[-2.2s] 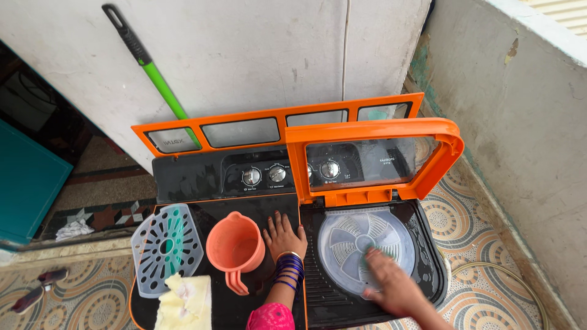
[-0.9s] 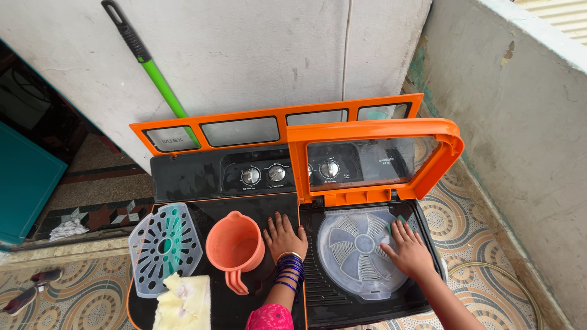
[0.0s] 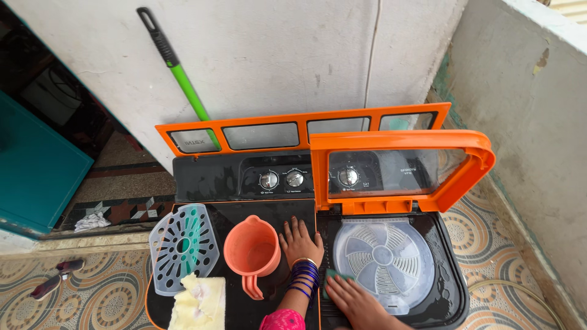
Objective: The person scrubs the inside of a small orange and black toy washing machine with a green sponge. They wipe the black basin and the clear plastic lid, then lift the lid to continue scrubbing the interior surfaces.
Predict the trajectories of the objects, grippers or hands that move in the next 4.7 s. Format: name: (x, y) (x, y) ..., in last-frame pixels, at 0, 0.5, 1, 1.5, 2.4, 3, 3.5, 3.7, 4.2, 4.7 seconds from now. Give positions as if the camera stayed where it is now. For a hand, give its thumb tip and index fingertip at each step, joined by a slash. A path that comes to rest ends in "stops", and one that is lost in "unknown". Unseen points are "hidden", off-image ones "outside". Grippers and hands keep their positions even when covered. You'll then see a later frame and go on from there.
green scrub sponge: (333, 281) (330, 252) (342, 229) (418, 226) (446, 284) outside (336, 303) (331, 281) (328, 242) (388, 274)
left hand: (316, 234)/(299, 220) (317, 234)/(299, 221) (316, 235)/(298, 221) (316, 233)/(298, 220) (316, 289)/(290, 267) (312, 297)/(287, 277) stops
right hand: (337, 319)/(332, 282) (318, 296)/(323, 253) (330, 257)/(340, 227) (391, 242)/(413, 219) (417, 312)/(443, 281) outside outside/(328, 303) outside/(324, 282) (322, 277)/(324, 241) (374, 306)/(385, 272)

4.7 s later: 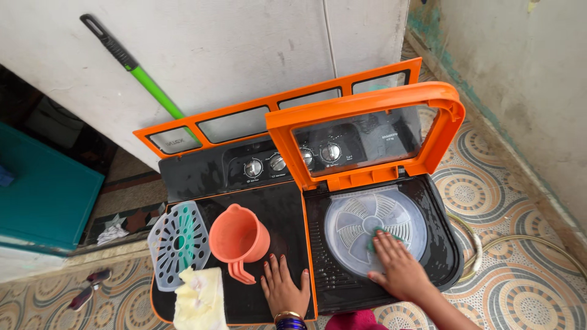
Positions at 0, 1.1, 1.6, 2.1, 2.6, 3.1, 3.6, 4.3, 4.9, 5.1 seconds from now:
green scrub sponge: (380, 238) (336, 253) (339, 236) (374, 194) (367, 215) (363, 241) (340, 230) (379, 242) (391, 251) (409, 205)
right hand: (368, 270)/(377, 237) (330, 292)/(330, 252) (323, 275)/(335, 233) (346, 217)/(368, 190) (361, 244)/(363, 214) (366, 270)/(359, 236) (337, 266)/(334, 233) (371, 271)/(375, 237) (382, 291)/(387, 249) (391, 233)/(404, 199)

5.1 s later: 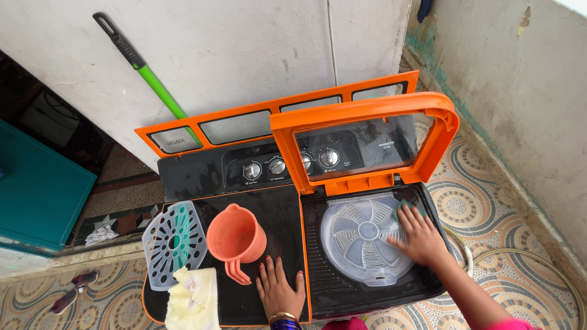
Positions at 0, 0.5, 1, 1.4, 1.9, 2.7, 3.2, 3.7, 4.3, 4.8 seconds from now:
green scrub sponge: (405, 212) (337, 262) (411, 199) (319, 215) (404, 196) (413, 288) (334, 291) (315, 224) (335, 215) (414, 205)
right hand: (387, 239)/(400, 206) (331, 298)/(331, 259) (366, 209)/(400, 189) (308, 238)/(311, 216) (383, 212)/(395, 193) (387, 314)/(416, 296) (331, 318)/(330, 289) (316, 239)/(313, 219) (334, 229)/(334, 209) (405, 214)/(417, 198)

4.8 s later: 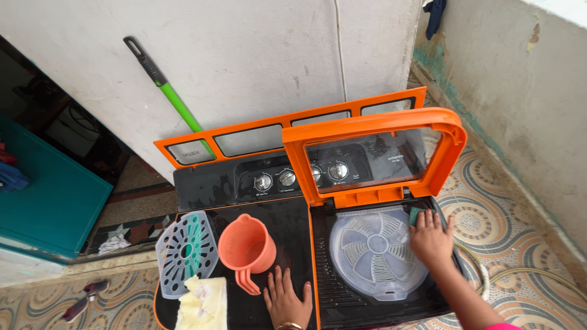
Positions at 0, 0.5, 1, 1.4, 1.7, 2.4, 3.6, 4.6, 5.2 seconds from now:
green scrub sponge: (421, 217) (357, 275) (426, 246) (433, 244) (428, 245) (423, 243) (339, 198) (361, 181) (379, 178)
clear round plastic lid: (378, 247) (378, 247) (372, 246) (372, 236) (378, 196) (368, 190) stops
left hand: (306, 284)/(286, 270) (305, 284)/(283, 270) (387, 305)/(382, 280) (379, 264)/(381, 255) (370, 186)/(368, 179) (340, 96)/(326, 88) (348, 104)/(329, 111) (347, 105)/(327, 117) (348, 104)/(327, 120)
right hand: (413, 226)/(424, 211) (354, 311)/(352, 276) (418, 263)/(420, 239) (422, 257)/(429, 239) (418, 261)/(428, 240) (424, 253)/(417, 235) (337, 211)/(332, 198) (365, 188)/(358, 178) (379, 185)/(373, 176)

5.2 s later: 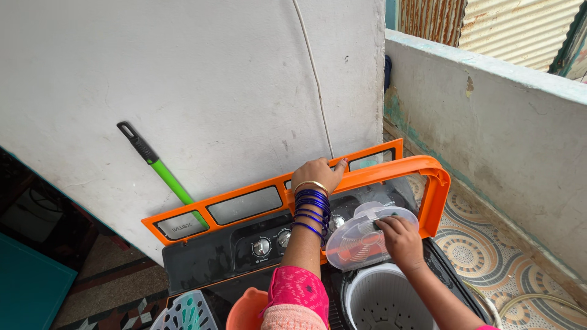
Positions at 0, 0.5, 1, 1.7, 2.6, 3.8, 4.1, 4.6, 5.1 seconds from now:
green scrub sponge: (382, 224) (386, 223) (386, 224) (365, 233) (369, 226) (341, 237) (371, 223) (417, 229) (417, 238)
right hand: (383, 231)/(377, 222) (384, 228)/(382, 221) (384, 228)/(384, 223) (365, 238)/(360, 233) (363, 227)/(367, 223) (345, 245)/(338, 233) (372, 226)/(370, 219) (414, 234)/(415, 225) (409, 237)/(418, 234)

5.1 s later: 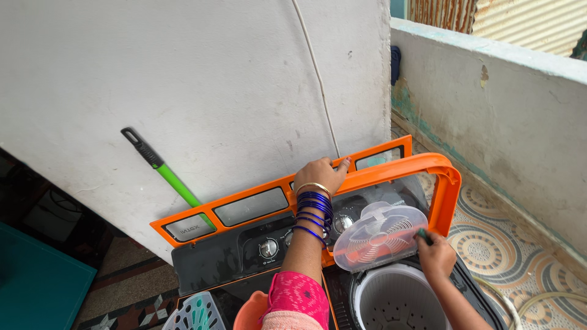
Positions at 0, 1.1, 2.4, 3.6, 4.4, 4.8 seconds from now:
green scrub sponge: (424, 237) (402, 239) (401, 231) (382, 254) (391, 239) (379, 247)
right hand: (416, 236)/(425, 233) (399, 240)/(402, 235) (397, 231)/(402, 226) (387, 259)/(385, 254) (391, 240)/(395, 237) (381, 255)/(382, 251)

